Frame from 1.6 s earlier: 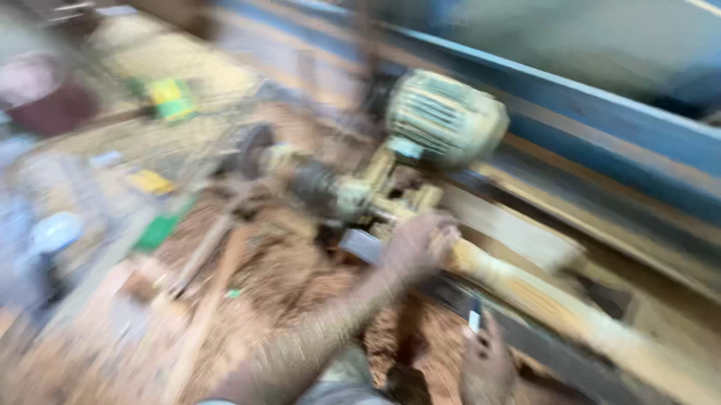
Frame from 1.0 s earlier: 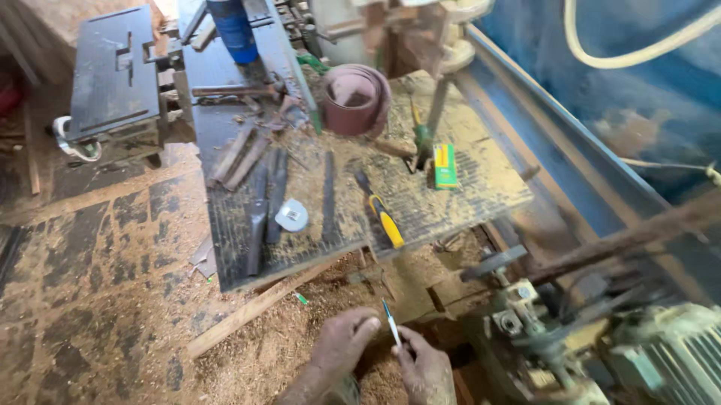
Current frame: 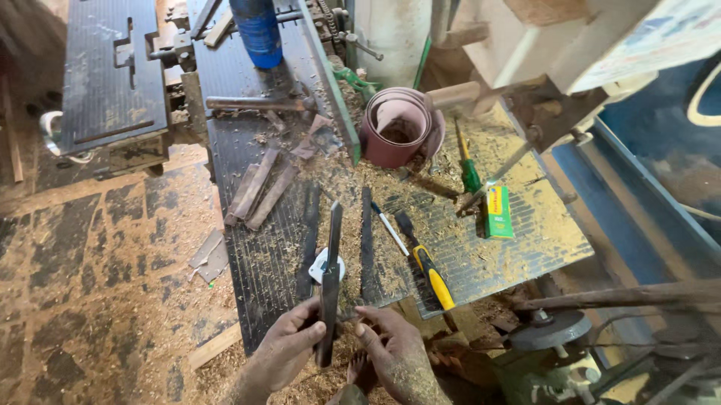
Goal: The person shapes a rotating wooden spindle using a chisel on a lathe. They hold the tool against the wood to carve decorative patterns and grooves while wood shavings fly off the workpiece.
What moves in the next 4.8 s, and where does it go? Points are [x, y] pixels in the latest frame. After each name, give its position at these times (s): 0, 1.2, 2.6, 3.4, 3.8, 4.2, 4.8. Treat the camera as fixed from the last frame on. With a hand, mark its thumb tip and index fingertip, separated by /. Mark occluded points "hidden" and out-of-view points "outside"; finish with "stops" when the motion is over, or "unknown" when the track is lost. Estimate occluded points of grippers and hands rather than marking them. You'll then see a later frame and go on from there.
dark metal turning chisel: [330, 285] outside outside outside outside outside outside
left hand: [326, 325]/[339, 307] outside/[636, 372] outside outside outside outside outside
right hand: [357, 324]/[359, 307] outside outside outside outside outside outside

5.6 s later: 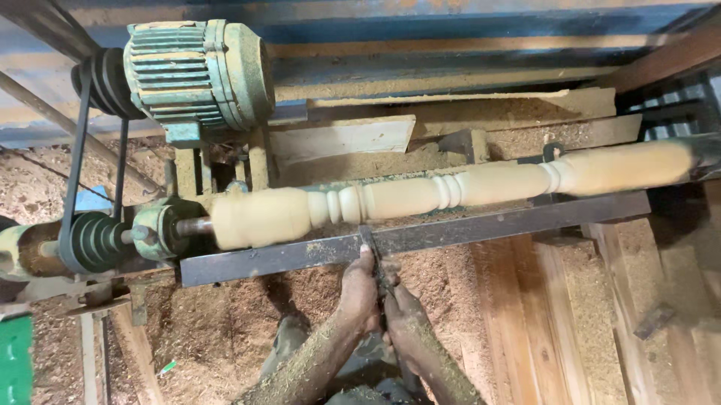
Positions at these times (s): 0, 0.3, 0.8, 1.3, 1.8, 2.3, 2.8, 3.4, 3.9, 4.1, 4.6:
dark metal turning chisel: [385, 292] [370, 295] [388, 292] [369, 291] [384, 294] [376, 287] [372, 285] [382, 285] stops
right hand: [388, 298]/[376, 304] [369, 294]/[359, 301] [392, 294]/[380, 290] [370, 298]/[360, 306] [386, 292]/[376, 283] [382, 291]/[372, 290] [374, 291]/[364, 298] [384, 278]/[374, 273] [386, 281]/[374, 283] [384, 281]/[373, 289] [386, 275]/[369, 286]

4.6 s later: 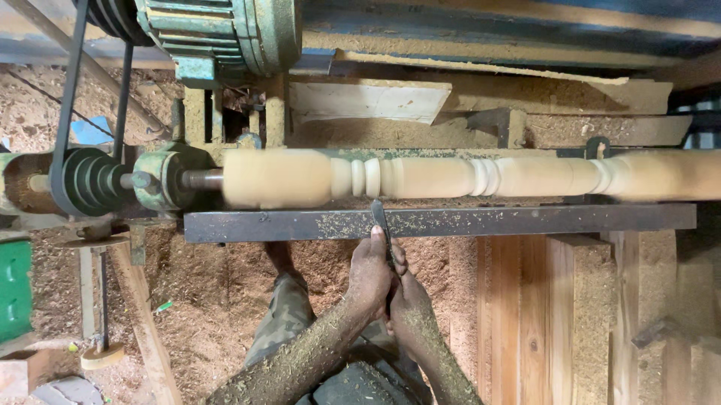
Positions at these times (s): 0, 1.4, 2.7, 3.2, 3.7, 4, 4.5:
dark metal turning chisel: [393, 276] [373, 266] [389, 277] [409, 271] [431, 279] [419, 282] [383, 279]
left hand: [374, 229]/[395, 248] [374, 224]/[392, 239] [387, 226]/[405, 252] [391, 226]/[413, 252] [397, 226]/[415, 249] [388, 229]/[413, 247] [382, 229]/[404, 249]
right hand: [399, 266]/[379, 275] [371, 279]/[358, 280] [388, 289]/[393, 259] [409, 268]/[399, 259] [429, 265]/[421, 288] [419, 273]/[409, 283] [387, 280]/[377, 276]

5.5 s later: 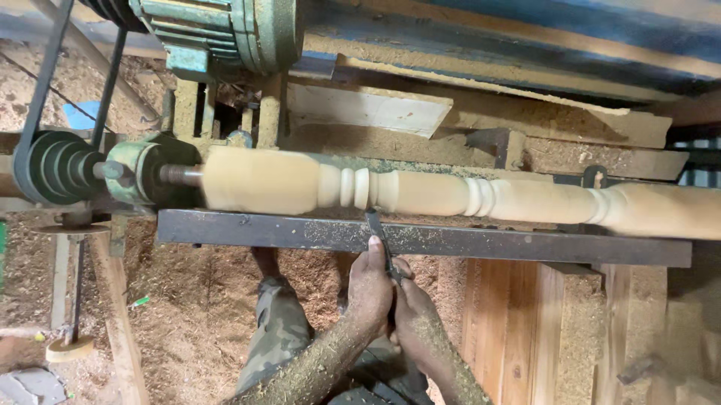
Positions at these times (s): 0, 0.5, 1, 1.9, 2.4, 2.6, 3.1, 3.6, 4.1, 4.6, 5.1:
dark metal turning chisel: [393, 281] [380, 290] [388, 283] [378, 286] [377, 284] [385, 287] [403, 292] [405, 283] [398, 282] [392, 284] [391, 289]
left hand: [370, 240]/[397, 265] [366, 248]/[389, 265] [366, 245]/[390, 262] [369, 240]/[391, 267] [379, 239]/[397, 270] [387, 240]/[402, 269] [384, 244]/[404, 261] [380, 239]/[405, 261] [376, 239]/[401, 264] [377, 238]/[398, 264] [386, 242]/[403, 267]
right hand: [395, 283]/[382, 280] [382, 289]/[364, 300] [388, 280]/[387, 268] [382, 284]/[362, 295] [374, 291]/[368, 277] [383, 287]/[383, 272] [401, 283]/[389, 272] [396, 278]/[386, 288] [396, 281]/[392, 262] [391, 284]/[381, 291] [388, 280]/[379, 284]

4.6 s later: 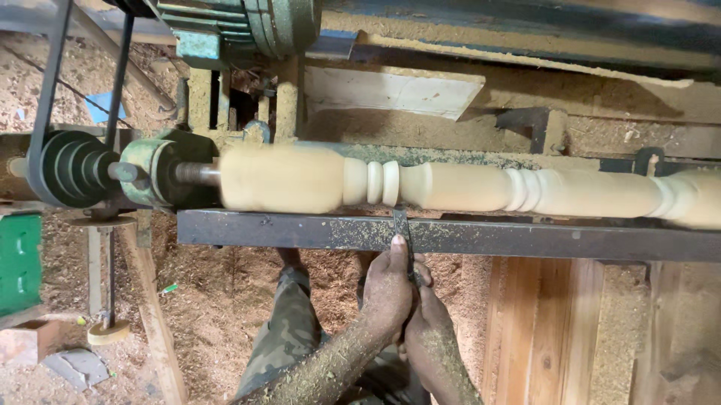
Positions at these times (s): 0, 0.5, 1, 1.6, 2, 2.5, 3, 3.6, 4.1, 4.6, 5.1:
dark metal turning chisel: [411, 288] [410, 293] [431, 298] [412, 311] [423, 317] [418, 309] [423, 310] [399, 301] [443, 317] [399, 301] [438, 309]
left hand: [394, 239]/[418, 266] [404, 243]/[423, 269] [406, 240]/[427, 262] [415, 256]/[426, 285] [412, 254]/[433, 286] [412, 255]/[430, 279] [411, 248]/[432, 278] [415, 246]/[425, 277] [425, 250]/[449, 277] [401, 247]/[421, 275] [418, 251]/[440, 274]
right hand: [410, 288]/[399, 295] [407, 284]/[397, 287] [423, 286]/[412, 295] [413, 308]/[419, 284] [413, 314]/[400, 313] [426, 308]/[400, 304] [418, 306]/[403, 307] [400, 295]/[384, 287] [439, 306]/[427, 303] [396, 299]/[385, 290] [432, 298]/[421, 295]

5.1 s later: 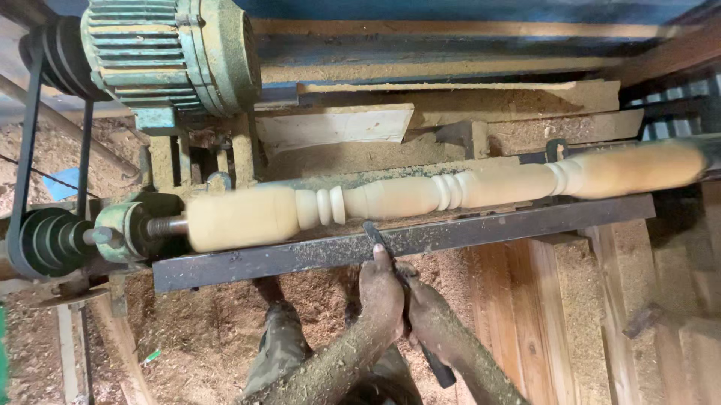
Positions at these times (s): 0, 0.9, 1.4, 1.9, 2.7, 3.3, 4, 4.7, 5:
dark metal turning chisel: [406, 299] [390, 290] [394, 297] [414, 300] [416, 291] [393, 298] [376, 299] [383, 297] [377, 296]
left hand: [379, 252]/[401, 268] [368, 245]/[390, 259] [386, 245]/[404, 262] [393, 243]/[414, 258] [390, 240]/[415, 260] [379, 250]/[398, 269] [372, 248]/[389, 268] [369, 252]/[390, 272] [366, 247]/[384, 268]
right hand: [398, 291]/[390, 291] [392, 282]/[378, 298] [395, 297]/[395, 275] [418, 287]/[402, 293] [415, 278]/[403, 293] [392, 295]/[389, 276] [372, 300]/[365, 291] [388, 296]/[372, 308] [375, 295]/[360, 300]

